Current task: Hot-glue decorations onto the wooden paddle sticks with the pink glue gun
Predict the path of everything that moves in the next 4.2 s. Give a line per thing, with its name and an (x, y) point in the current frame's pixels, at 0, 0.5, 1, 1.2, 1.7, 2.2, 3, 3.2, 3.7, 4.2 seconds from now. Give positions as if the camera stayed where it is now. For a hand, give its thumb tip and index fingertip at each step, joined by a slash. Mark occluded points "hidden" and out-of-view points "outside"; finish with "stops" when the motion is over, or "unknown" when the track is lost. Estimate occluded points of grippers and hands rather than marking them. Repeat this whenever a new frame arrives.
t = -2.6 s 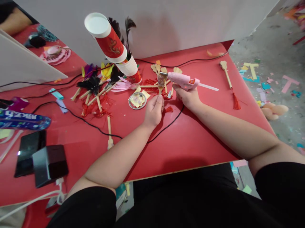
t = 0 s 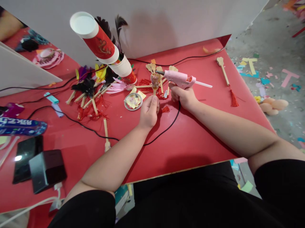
pink hot glue gun: (179, 79) (178, 80) (178, 82) (179, 79) (177, 79) (184, 76) (181, 78) (180, 81) (175, 86) (175, 86)
wooden paddle stick with red tassel: (155, 90) (154, 90) (154, 90) (155, 90) (155, 90) (161, 90) (157, 96) (154, 95) (154, 95) (150, 93)
left hand: (157, 95)/(157, 108) (156, 94)/(156, 107) (156, 95)/(156, 107) (157, 95)/(156, 107) (156, 94)/(156, 106) (158, 96)/(157, 108) (156, 95)/(153, 114) (152, 87)/(152, 113) (150, 96)/(150, 111) (147, 90)/(150, 109)
right hand: (166, 85)/(177, 90) (164, 84)/(176, 92) (164, 85)/(173, 89) (165, 85)/(176, 91) (163, 84)/(177, 90) (168, 83)/(177, 89) (170, 89)/(180, 90) (168, 90)/(180, 93) (162, 94)/(171, 94) (161, 92)/(171, 90)

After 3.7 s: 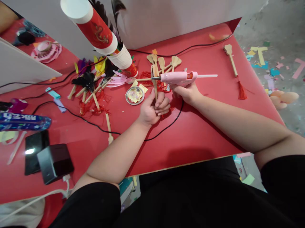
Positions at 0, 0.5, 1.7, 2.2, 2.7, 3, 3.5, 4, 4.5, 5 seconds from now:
left hand: (152, 89)/(152, 105) (148, 83)/(152, 103) (150, 83)/(152, 103) stops
right hand: (165, 86)/(174, 87) (163, 85)/(174, 82) stops

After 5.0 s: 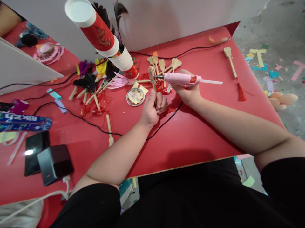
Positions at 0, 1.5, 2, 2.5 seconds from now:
pink hot glue gun: (182, 79) (179, 75) (176, 78) (177, 78)

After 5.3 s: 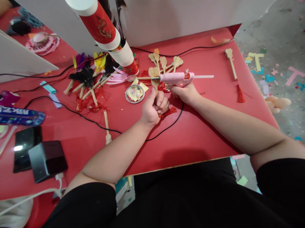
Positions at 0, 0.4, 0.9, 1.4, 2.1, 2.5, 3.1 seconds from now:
left hand: (153, 83)/(154, 104) (151, 84)/(153, 105) (151, 85)/(153, 105) (152, 85)/(153, 105) (152, 84)/(153, 105) (151, 90)/(151, 105) (148, 87)/(149, 104)

